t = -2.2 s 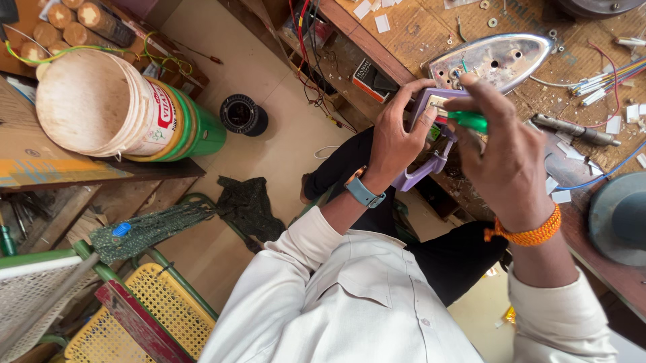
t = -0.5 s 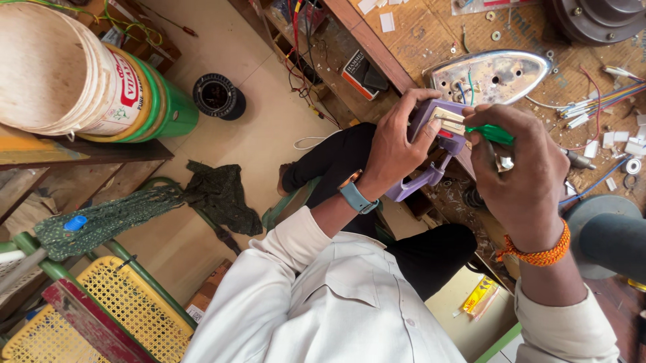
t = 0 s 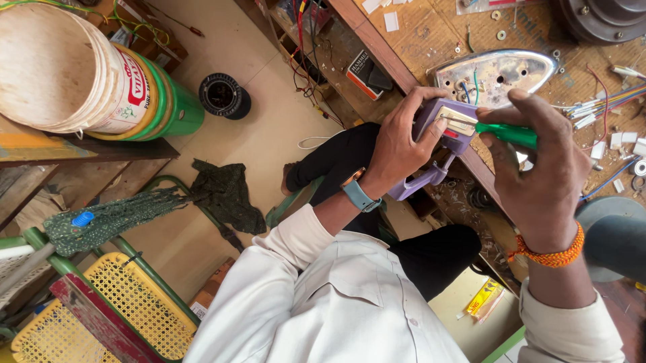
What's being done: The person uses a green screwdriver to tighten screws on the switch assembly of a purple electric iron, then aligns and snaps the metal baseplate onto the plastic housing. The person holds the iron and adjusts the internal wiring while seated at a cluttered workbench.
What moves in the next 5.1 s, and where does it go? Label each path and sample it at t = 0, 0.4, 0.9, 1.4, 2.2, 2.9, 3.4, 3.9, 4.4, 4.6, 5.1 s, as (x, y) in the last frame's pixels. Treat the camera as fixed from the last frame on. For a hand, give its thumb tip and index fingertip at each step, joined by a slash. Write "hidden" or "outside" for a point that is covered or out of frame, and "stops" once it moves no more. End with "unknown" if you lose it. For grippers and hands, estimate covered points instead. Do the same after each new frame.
green screwdriver: (495, 130) (498, 138) (489, 127) (476, 131) (484, 129) (498, 148) (502, 145) (488, 151) (523, 131) (516, 143) (499, 163)
right hand: (483, 128)/(515, 91) (486, 137)/(509, 99) (468, 129)/(502, 90) (468, 128)/(492, 98) (474, 143)/(499, 113) (495, 147)/(520, 120) (497, 146)/(516, 117) (477, 146)/(483, 129) (501, 132)/(560, 110) (499, 140)/(563, 131) (475, 153)/(523, 162)

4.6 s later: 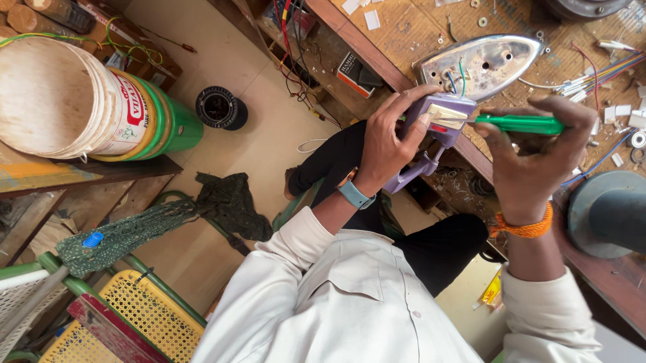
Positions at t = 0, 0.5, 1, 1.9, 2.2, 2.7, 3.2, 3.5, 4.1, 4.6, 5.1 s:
green screwdriver: (499, 123) (486, 144) (472, 139) (470, 136) (554, 102) (569, 90) stops
purple plastic iron handle housing: (427, 141) (429, 143) (430, 145) (431, 144) (421, 143) (392, 141) (387, 143) (391, 141) (392, 145) (392, 149) (386, 140)
shiny metal iron baseplate: (478, 66) (478, 66) (478, 66) (478, 66) (478, 66) (471, 82) (461, 81) stops
left hand: (426, 116)/(433, 89) (426, 120)/(430, 88) (433, 124)/(436, 93) (431, 117)/(434, 91) (409, 112)/(410, 88) (375, 114)/(388, 93) (367, 115)/(379, 97) (370, 116)/(383, 97) (364, 123)/(374, 105) (359, 125)/(374, 107) (352, 119)/(369, 101)
right hand: (482, 121)/(542, 106) (462, 137)/(508, 141) (456, 135)/(492, 119) (447, 127)/(473, 119) (525, 100)/(574, 77) (576, 124)/(571, 119) (495, 140)/(489, 141) (471, 114)/(468, 112) (503, 132)/(497, 133) (425, 79)/(394, 70) (428, 77)/(431, 73)

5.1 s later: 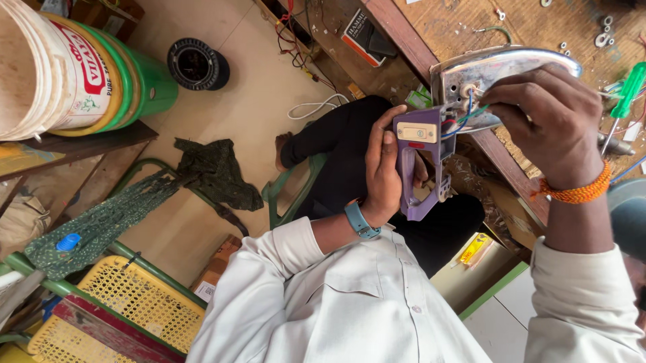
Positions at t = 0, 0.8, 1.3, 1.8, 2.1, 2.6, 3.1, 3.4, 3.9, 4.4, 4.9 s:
purple plastic iron handle housing: (421, 159) (414, 160) (416, 158) (423, 160) (423, 157) (426, 167) (421, 184) (425, 180) (421, 175) (443, 163) (435, 180)
left hand: (385, 134)/(402, 109) (379, 134)/(397, 110) (381, 131)/(398, 108) (390, 133)/(408, 110) (391, 134)/(403, 114) (389, 159)/(397, 146) (383, 168)/(391, 159) (388, 167)/(398, 155) (394, 165)/(395, 157) (407, 142)/(415, 132) (410, 154)/(413, 130)
right hand: (486, 97)/(494, 97) (468, 94)/(462, 81) (474, 96)/(474, 89) (502, 116)/(504, 111) (498, 132)/(504, 130) (506, 162)/(510, 168) (509, 164)/(508, 165) (507, 167)/(506, 165) (502, 163)/(500, 156) (549, 164)/(553, 155) (513, 131)/(512, 125)

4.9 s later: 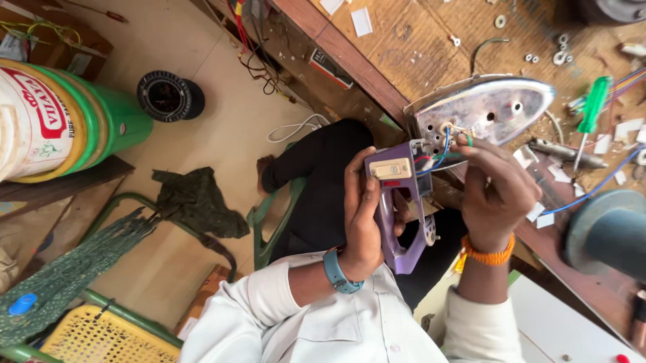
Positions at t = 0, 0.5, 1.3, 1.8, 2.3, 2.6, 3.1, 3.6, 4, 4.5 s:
purple plastic iron handle housing: (400, 204) (405, 204) (397, 204) (395, 202) (393, 203) (395, 206) (398, 200) (406, 196) (398, 196) (432, 214)
left hand: (370, 179)/(374, 151) (375, 180)/(377, 150) (362, 181)/(365, 152) (358, 180)/(363, 152) (357, 182)/(361, 153) (358, 183)/(362, 153) (358, 182)/(364, 151) (372, 170)/(376, 139) (366, 168)/(379, 144) (392, 193)/(398, 177)
right hand: (474, 147)/(471, 142) (471, 137)/(469, 145) (457, 137)/(454, 132) (446, 143)/(451, 141) (439, 147)/(473, 148) (446, 142)/(473, 142) (441, 138)/(462, 144) (452, 144)/(464, 137) (539, 203)/(530, 203) (513, 229)/(504, 226)

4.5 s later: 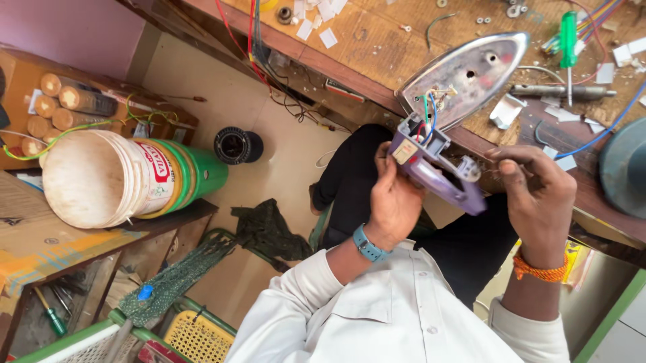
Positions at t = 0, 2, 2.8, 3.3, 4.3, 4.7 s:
purple plastic iron handle housing: (434, 169) hidden hidden (492, 135) stops
left hand: (389, 156)/(394, 143) (457, 92)/(466, 81) outside (100, 303)/(87, 285) (457, 101)/(463, 75) (461, 93)/(473, 77)

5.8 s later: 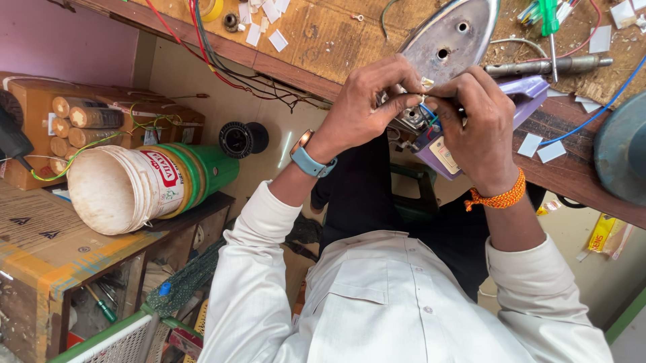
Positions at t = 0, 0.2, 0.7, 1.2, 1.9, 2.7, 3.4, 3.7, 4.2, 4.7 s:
purple plastic iron handle housing: (472, 133) (472, 133) (472, 133) (472, 144) (476, 141) (477, 135) (477, 135) (489, 140) (506, 163) (506, 193)
shiny metal iron baseplate: (446, 50) (446, 50) (446, 50) (446, 50) (446, 50) (446, 50) (431, 78) (417, 83) (393, 107) (396, 133)
left hand: (419, 99)/(415, 89) (418, 98)/(415, 92) (400, 104)/(391, 102) (440, 172)/(447, 142) (453, 162)/(459, 136) (371, 147)/(365, 138) (385, 83)/(358, 43) (383, 104)/(368, 57) (376, 150)/(391, 118) (354, 158)/(365, 118)
right hand: (430, 97)/(441, 94) (430, 97)/(441, 96) (445, 92)/(444, 83) (418, 102)/(418, 103) (418, 102)/(416, 99) (507, 148)/(514, 135) (481, 164)/(574, 143) (488, 168)/(557, 132) (500, 192)/(543, 150) (500, 224)/(547, 174)

